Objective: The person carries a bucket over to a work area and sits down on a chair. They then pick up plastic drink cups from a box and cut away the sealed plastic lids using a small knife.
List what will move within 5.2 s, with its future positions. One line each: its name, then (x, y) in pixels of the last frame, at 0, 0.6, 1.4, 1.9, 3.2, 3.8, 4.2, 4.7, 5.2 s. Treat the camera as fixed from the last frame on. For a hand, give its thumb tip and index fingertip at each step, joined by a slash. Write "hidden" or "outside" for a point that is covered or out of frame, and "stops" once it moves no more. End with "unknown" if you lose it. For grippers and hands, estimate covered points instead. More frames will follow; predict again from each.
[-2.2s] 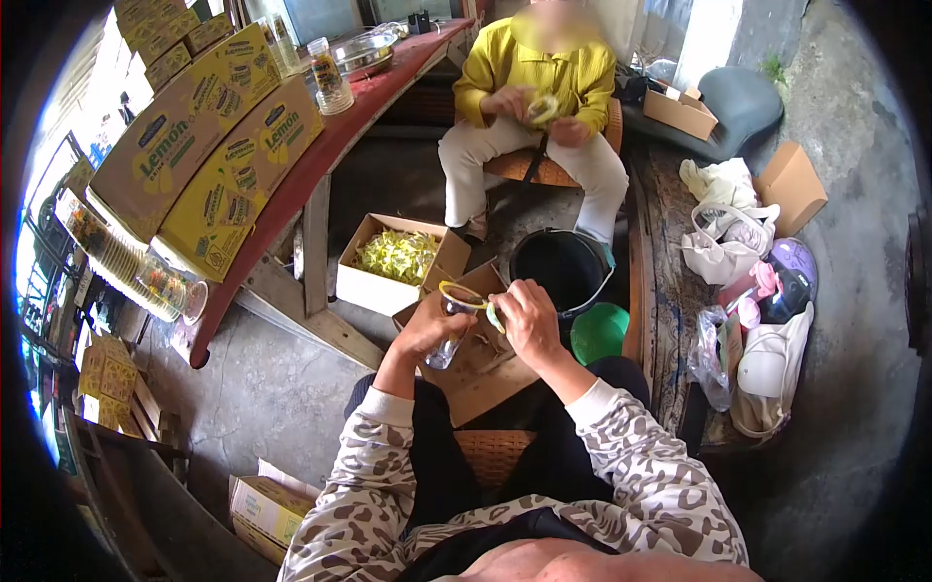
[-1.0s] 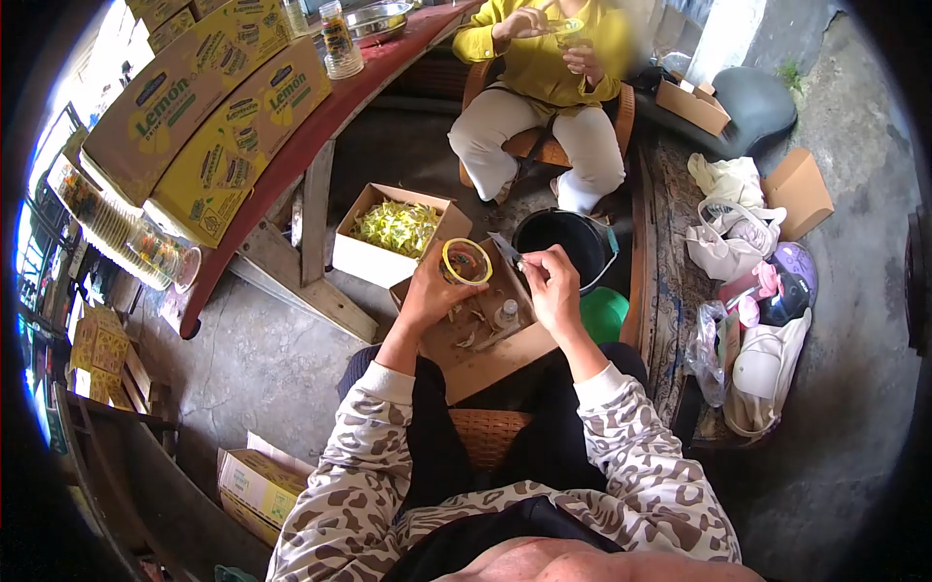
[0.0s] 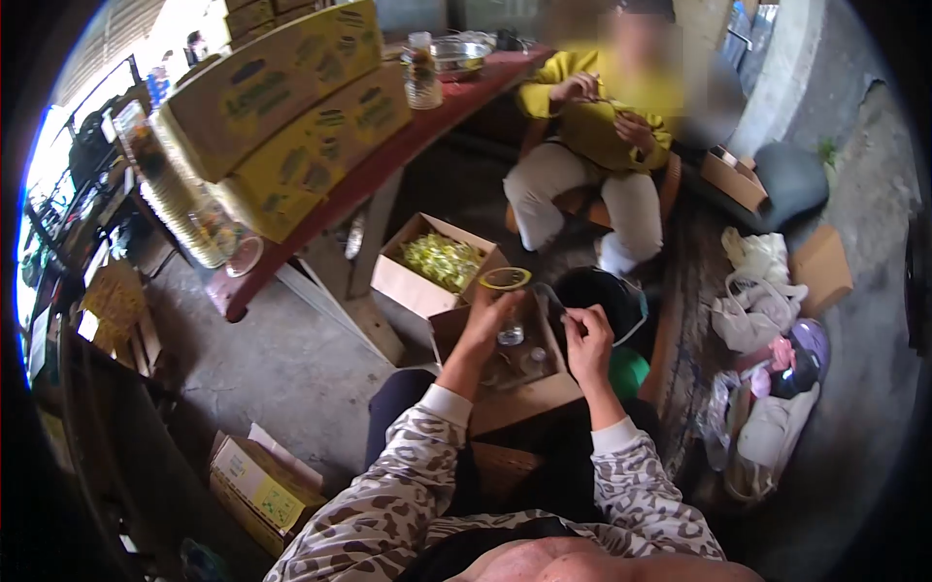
clear plastic cup with yellow rim: (507, 301) (511, 307) (506, 313) (502, 309) (543, 312) (544, 318) (540, 324) stops
small knife: (555, 300) (569, 307) (571, 314) (572, 311) (565, 306) (562, 310) (554, 315) (559, 315) (563, 315)
left hand: (519, 293)/(511, 277) (530, 299)/(516, 282) (524, 303)/(505, 285) (521, 310)/(496, 280) (547, 313)/(541, 296) (542, 316)/(539, 317) (539, 322)/(537, 323) (547, 337)/(546, 335) (544, 328)/(543, 325)

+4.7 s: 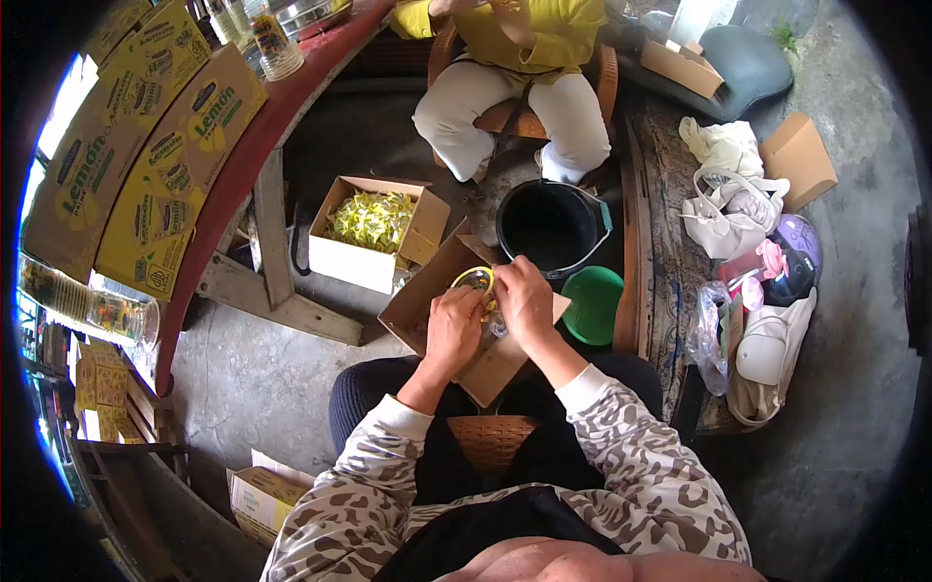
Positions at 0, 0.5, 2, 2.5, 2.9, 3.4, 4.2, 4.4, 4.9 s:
left hand: (482, 299)/(480, 296) (475, 290)/(474, 286) (475, 292)/(474, 286) (474, 296)/(475, 291) (475, 291)/(463, 297) (482, 295)/(477, 297) (483, 302)/(480, 301) (474, 292)/(471, 290) (468, 290)/(464, 284)

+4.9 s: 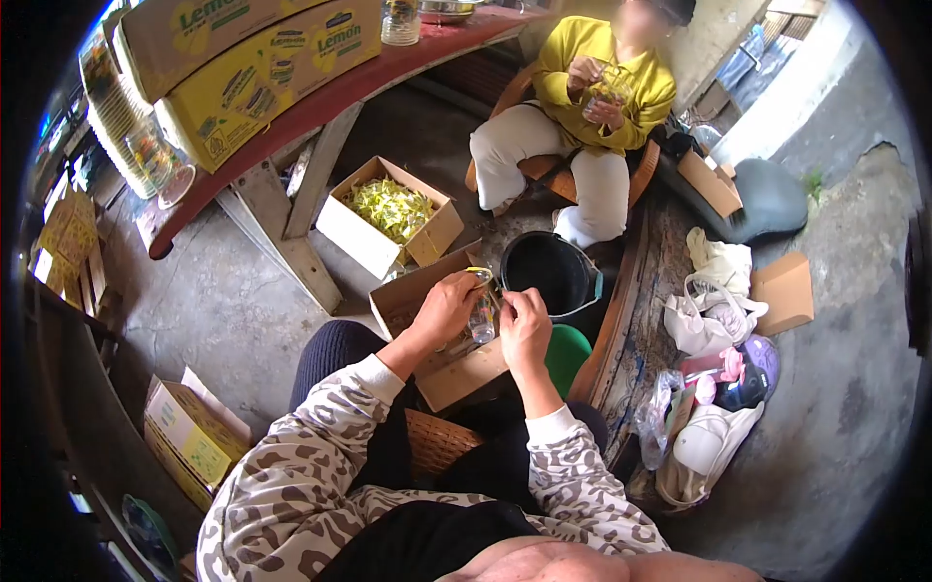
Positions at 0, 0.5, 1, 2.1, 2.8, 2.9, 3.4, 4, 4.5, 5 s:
clear plastic cup with yellow rim: (481, 304) (480, 304) (485, 298) (471, 282) (473, 290) (477, 293) (477, 278) (468, 293) (476, 291) (476, 297)
small knife: (497, 292) (497, 293) hidden (515, 288) (509, 288) (511, 288) (518, 278) (509, 281) (509, 286) (503, 282)
left hand: (480, 292)/(477, 286) (484, 298)/(482, 294) (488, 302)/(488, 297) (473, 302)/(481, 269) (473, 308)/(490, 284) (476, 312)/(494, 290) (488, 295)/(480, 264) (479, 276)/(477, 258) (480, 274)/(470, 250) (484, 280)/(465, 251)
right hand: (507, 301)/(507, 297) (502, 301)/(503, 296) (506, 296)/(508, 294) (524, 299)/(522, 287) (521, 307)/(519, 294) (520, 308)/(519, 297) (533, 295)/(532, 287) (520, 298)/(521, 293) stops

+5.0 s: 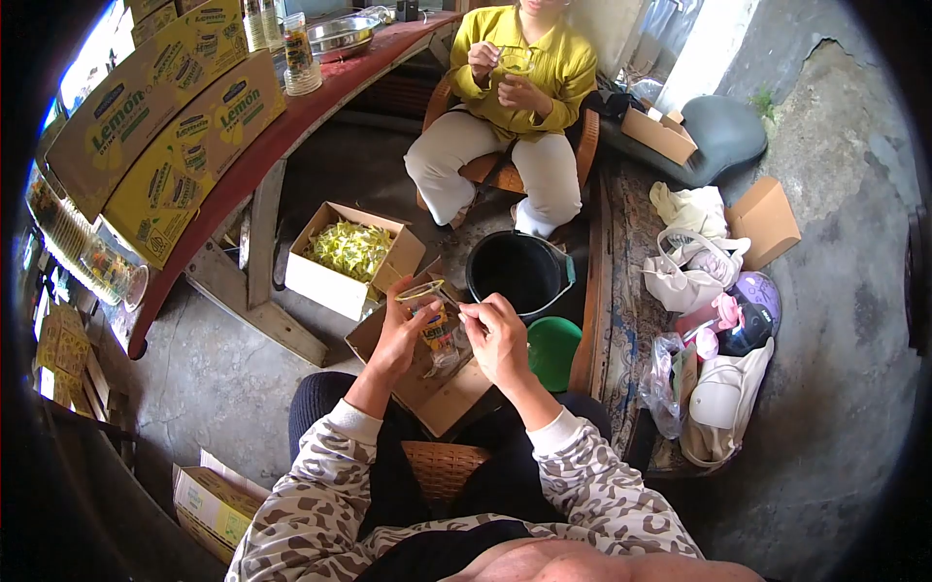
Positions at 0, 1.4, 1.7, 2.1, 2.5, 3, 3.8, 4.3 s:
clear plastic cup with yellow rim: (433, 320) (426, 315) (433, 319) (420, 313) (432, 312) (438, 313) (415, 295) (406, 296)
small knife: (450, 300) (448, 303) (460, 292) (448, 306) (466, 289) (464, 289) (456, 298) (445, 309)
left hand: (433, 302)/(412, 277) (436, 314)/(419, 284) (450, 327)/(431, 288) (440, 314)/(416, 282) (454, 325)/(432, 284) (457, 328)/(435, 284) (421, 308)/(406, 269) (420, 307)/(395, 269)

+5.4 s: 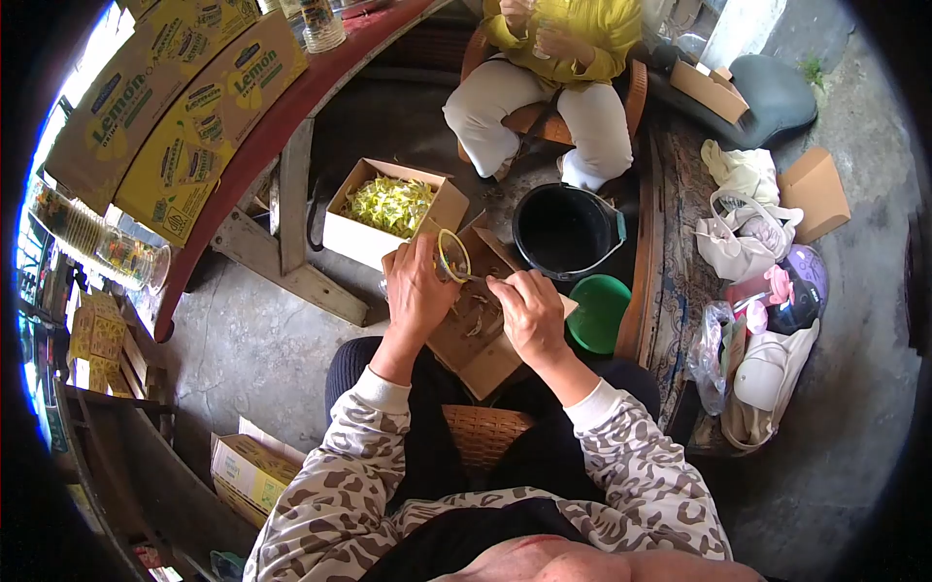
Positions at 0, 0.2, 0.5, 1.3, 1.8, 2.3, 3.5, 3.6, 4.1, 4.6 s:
clear plastic cup with yellow rim: (447, 259) (445, 261) (446, 264) (459, 280) (459, 276) stops
small knife: (478, 278) (476, 280) (475, 279) (491, 260) (502, 261) (499, 254) (498, 254) (498, 254) (503, 262) (501, 264)
left hand: (457, 274)/(438, 238) (453, 277)/(437, 244) (459, 281)/(437, 249) (474, 294)/(467, 262) (479, 287)/(470, 253) (471, 277)/(467, 247) (480, 276)/(473, 251) unknown
right hand: (500, 293)/(492, 281) (499, 292)/(489, 282) (495, 291)/(490, 282) (511, 279)/(506, 271) (519, 272)/(519, 267) (518, 274)/(517, 269) unknown

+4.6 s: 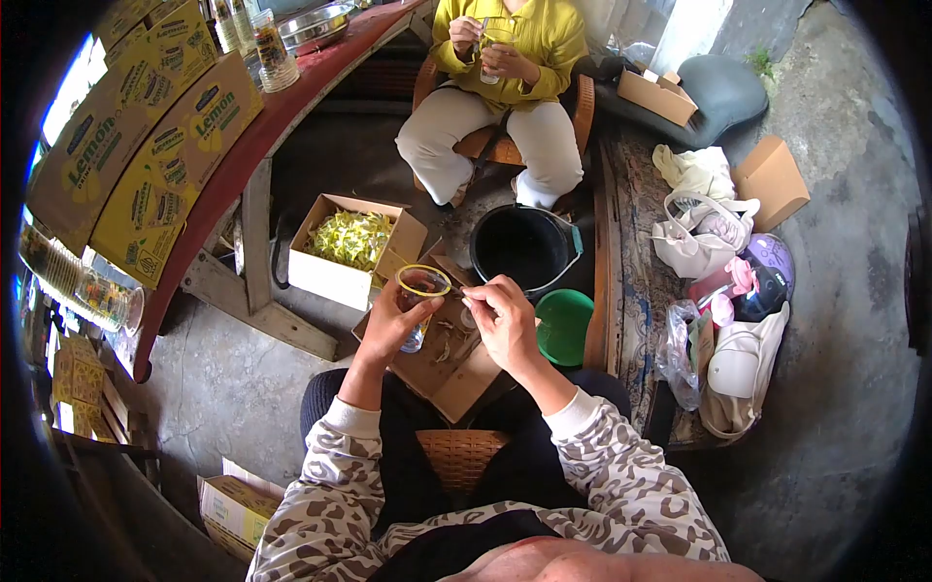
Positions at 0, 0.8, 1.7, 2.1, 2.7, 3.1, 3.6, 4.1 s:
small knife: (454, 288) (454, 282) (452, 281) (450, 281) (458, 285) (468, 274) (454, 284) (449, 296)
left hand: (438, 303)/(429, 278) (431, 293)/(421, 269) (423, 293)/(411, 265) (429, 298)/(409, 266) (438, 301)/(414, 270) (430, 303)/(409, 270) (432, 300)/(416, 270) (444, 302)/(419, 277)

